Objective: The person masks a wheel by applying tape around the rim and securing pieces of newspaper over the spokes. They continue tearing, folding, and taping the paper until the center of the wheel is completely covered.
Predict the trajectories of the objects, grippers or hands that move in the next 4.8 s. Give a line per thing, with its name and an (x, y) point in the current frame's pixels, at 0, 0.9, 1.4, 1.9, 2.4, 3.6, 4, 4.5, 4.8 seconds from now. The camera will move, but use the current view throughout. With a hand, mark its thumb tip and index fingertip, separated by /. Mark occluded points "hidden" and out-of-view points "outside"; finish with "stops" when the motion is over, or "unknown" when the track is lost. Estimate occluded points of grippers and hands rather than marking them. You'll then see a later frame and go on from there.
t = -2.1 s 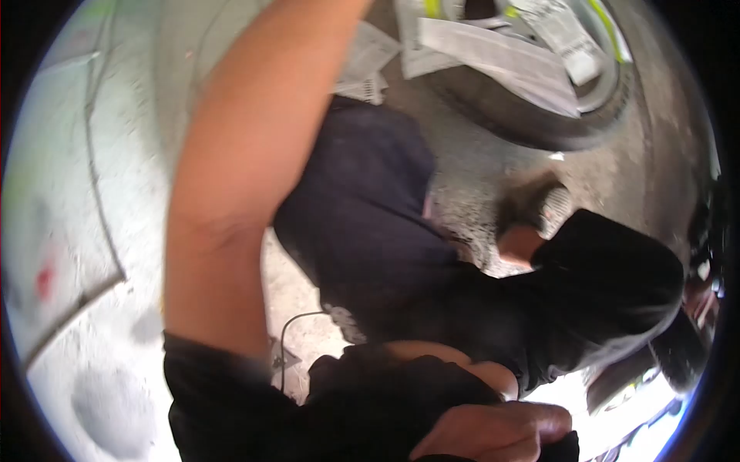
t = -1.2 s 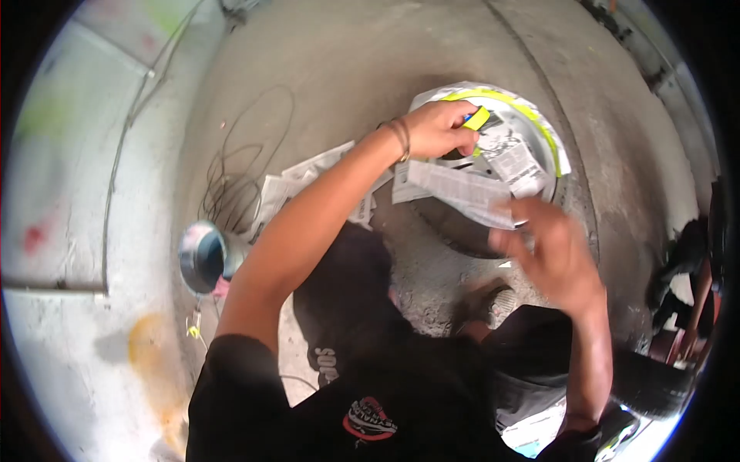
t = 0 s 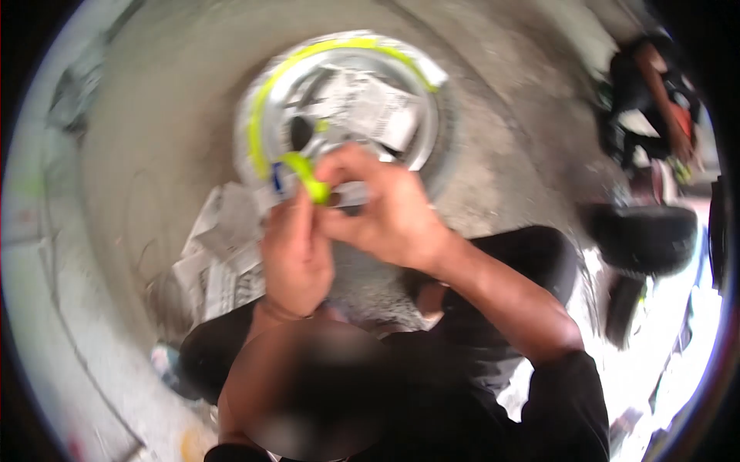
roll of yellow-green masking tape: (299, 178) (315, 147) (317, 150) (314, 148) (315, 163) (328, 165) (196, 79) (224, 170) (240, 208)
folded newspaper strip: (347, 193) (347, 193) (347, 193) (347, 193) (347, 193) (347, 193) (347, 193) (324, 182) (333, 211)
short piece of yellow-green tape: hidden hidden hidden hidden hidden hidden (395, 25) (402, 129) (403, 162)
left hand: (316, 221)/(307, 174) (338, 187)/(331, 135) (341, 189)/(329, 141) (339, 187)/(325, 138) (341, 198)/(340, 147) (338, 197)/(356, 159) (200, 84)/(210, 88) (272, 192)/(272, 190) (273, 229)/(270, 218)
right hand: (323, 214)/(321, 177) (341, 180)/(343, 144) (340, 187)/(346, 160) (332, 175)/(340, 153) (355, 163)/(363, 152) (384, 155)/(382, 148) (432, 39)/(420, 39) (374, 151)/(399, 114) (396, 216)/(408, 164)

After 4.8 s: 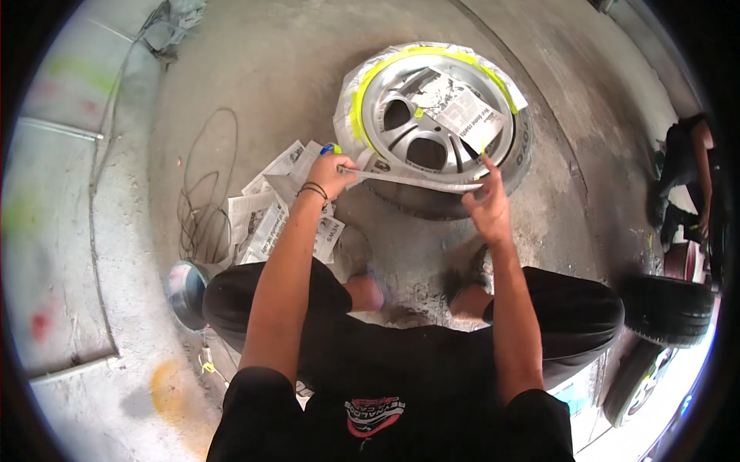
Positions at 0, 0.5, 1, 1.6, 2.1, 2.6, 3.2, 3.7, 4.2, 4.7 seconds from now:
roll of yellow-green masking tape: (331, 151) (344, 220) hidden hidden hidden (361, 208) (368, 207) (363, 209) (435, 170) (434, 77)
folded newspaper strip: (413, 180) (414, 193) (410, 198) (417, 193) (419, 196) (401, 206) (414, 201) (414, 193) (418, 199) (418, 199)
short piece of yellow-green tape: (483, 155) (492, 186) (498, 212) (504, 218) (355, 184) (360, 185) (360, 180) (360, 179) hidden hidden
left hand: (354, 179)/(353, 170) (368, 194)/(354, 201) (371, 190)/(369, 188) (375, 198)/(382, 202) (385, 194)/(382, 199) (366, 201)/(346, 198) (381, 197)/(358, 183) (374, 190)/(357, 185) (427, 142)/(430, 133) (444, 107)/(451, 87)
right hand: (468, 196)/(488, 156) (460, 234)/(475, 203) (487, 210)/(492, 218) (487, 225)/(502, 223) (353, 175)/(363, 176) (354, 176)/(364, 171) (354, 171)/(360, 160) (433, 142)/(454, 140) (487, 157)/(490, 132) (483, 97)/(484, 81)

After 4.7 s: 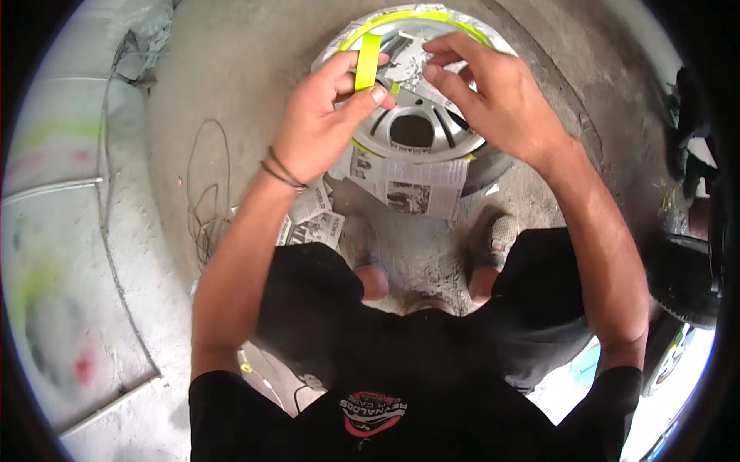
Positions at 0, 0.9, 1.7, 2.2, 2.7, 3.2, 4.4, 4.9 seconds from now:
roll of yellow-green masking tape: (368, 64) (351, 28) (363, 50) (354, 104) (317, 100) (386, 143) (432, 229) (436, 230)
left hand: (387, 100)/(396, 68) (365, 64)/(369, 28) (374, 78)/(388, 60) (351, 124)/(365, 109) (319, 123)/(330, 118) (377, 146)/(374, 165) (449, 205)/(439, 209) (443, 204)/(447, 202)
right hand: (436, 75)/(437, 50) (364, 53)/(370, 17) (380, 65)/(394, 40) (377, 92)/(390, 77) (360, 82)/(376, 72) (419, 135)/(423, 131) (464, 206)/(463, 213) (455, 203)/(455, 219)

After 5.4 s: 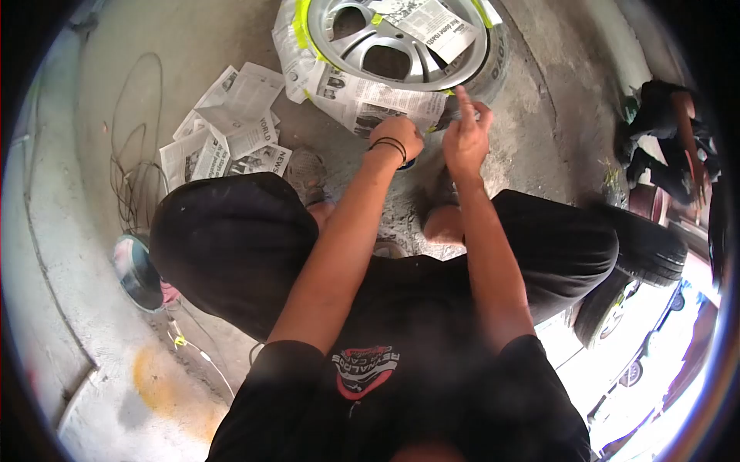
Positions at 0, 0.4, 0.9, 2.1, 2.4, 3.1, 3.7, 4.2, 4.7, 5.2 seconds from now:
roll of yellow-green masking tape: (406, 163) (399, 173) (385, 119) outside outside outside outside outside outside outside
left hand: (416, 136)/(410, 139) (404, 148)/(401, 157) (385, 125)/(387, 107) outside outside outside outside outside outside outside
right hand: (458, 120)/(466, 96) (462, 116)/(455, 96) (450, 98)/(463, 100) outside outside outside outside outside outside outside

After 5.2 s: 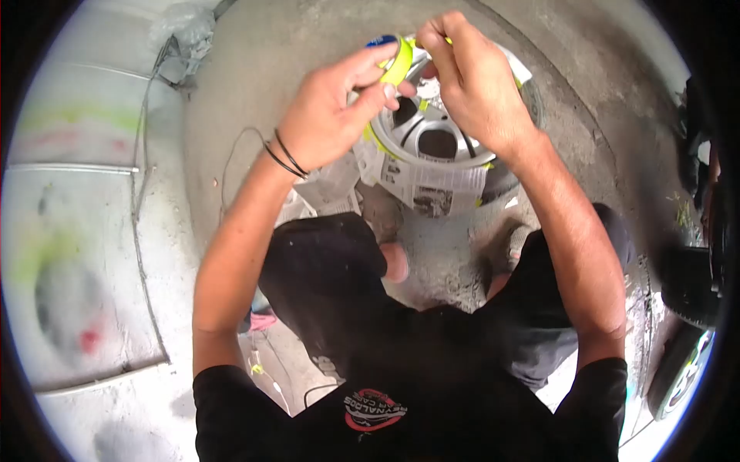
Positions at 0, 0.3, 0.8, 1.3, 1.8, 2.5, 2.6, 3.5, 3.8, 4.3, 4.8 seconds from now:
roll of yellow-green masking tape: (391, 59) (393, 64) (392, 77) (381, 82) (421, 121) (367, 80) (358, 69) (411, 139) (414, 137) (438, 136) (407, 137)
long strip of yellow-green tape: hidden hidden hidden hidden hidden (394, 92) (390, 75) (429, 137) (427, 139) (463, 126) (452, 154)
left hand: (393, 89)/(398, 50) (400, 94)/(408, 64) (400, 103)/(412, 78) (392, 105)/(399, 77) (411, 139)/(433, 115) (355, 93)/(360, 92) (339, 68)/(351, 66) (420, 177)/(422, 162) (419, 167)/(421, 163) (446, 180)/(451, 166) (419, 176)/(421, 165)
right hand: (426, 40)/(426, 30) (436, 65)/(433, 51) (424, 82)/(432, 76) (413, 90)/(417, 71) (444, 96)/(440, 91) (435, 98)/(432, 88) (437, 83)/(436, 78) (442, 179)/(436, 135) (445, 170)/(445, 137) (470, 179)/(478, 141) (457, 154)/(467, 158)

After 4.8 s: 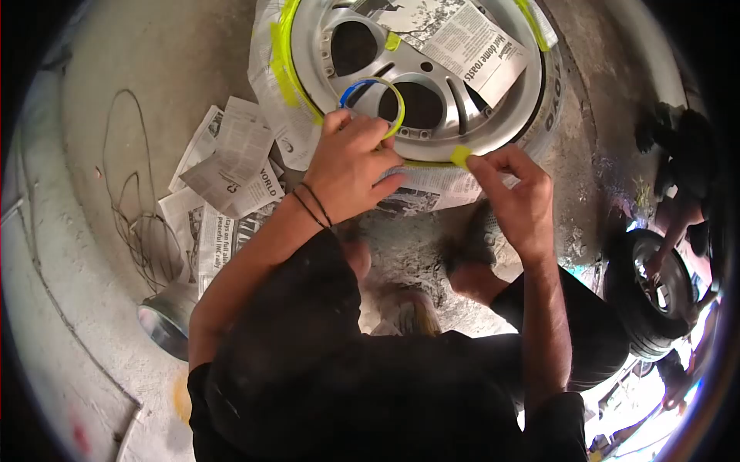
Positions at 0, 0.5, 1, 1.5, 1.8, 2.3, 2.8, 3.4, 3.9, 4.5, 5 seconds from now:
roll of yellow-green masking tape: (372, 107) (376, 85) (351, 94) (361, 100) (365, 100) (368, 101) (387, 125) (367, 157) (372, 152) (389, 153) (369, 133)
long strip of yellow-green tape: (460, 156) (437, 143) (417, 144) (416, 164) (417, 165) (413, 162) (414, 165) (414, 170) (421, 166) (440, 166) (402, 167)
left hand: (395, 179)/(401, 163) (422, 156)/(414, 128) (393, 135)/(390, 132) (392, 146)/(381, 147) (399, 161)/(383, 153) (378, 159)/(386, 137) (396, 174)/(396, 170) (378, 194)/(397, 171) (385, 199)/(402, 175) (394, 204)/(411, 180) (381, 184)/(389, 165)
right hand: (473, 164)/(485, 167) (424, 146)/(470, 163) (432, 137)/(451, 151) (424, 157)/(449, 157) (421, 164)/(451, 160) (447, 153)/(457, 131) (433, 181)/(426, 167) (438, 203)/(428, 171) (448, 183)/(445, 173) (490, 187)/(486, 150) (420, 172)/(422, 163)

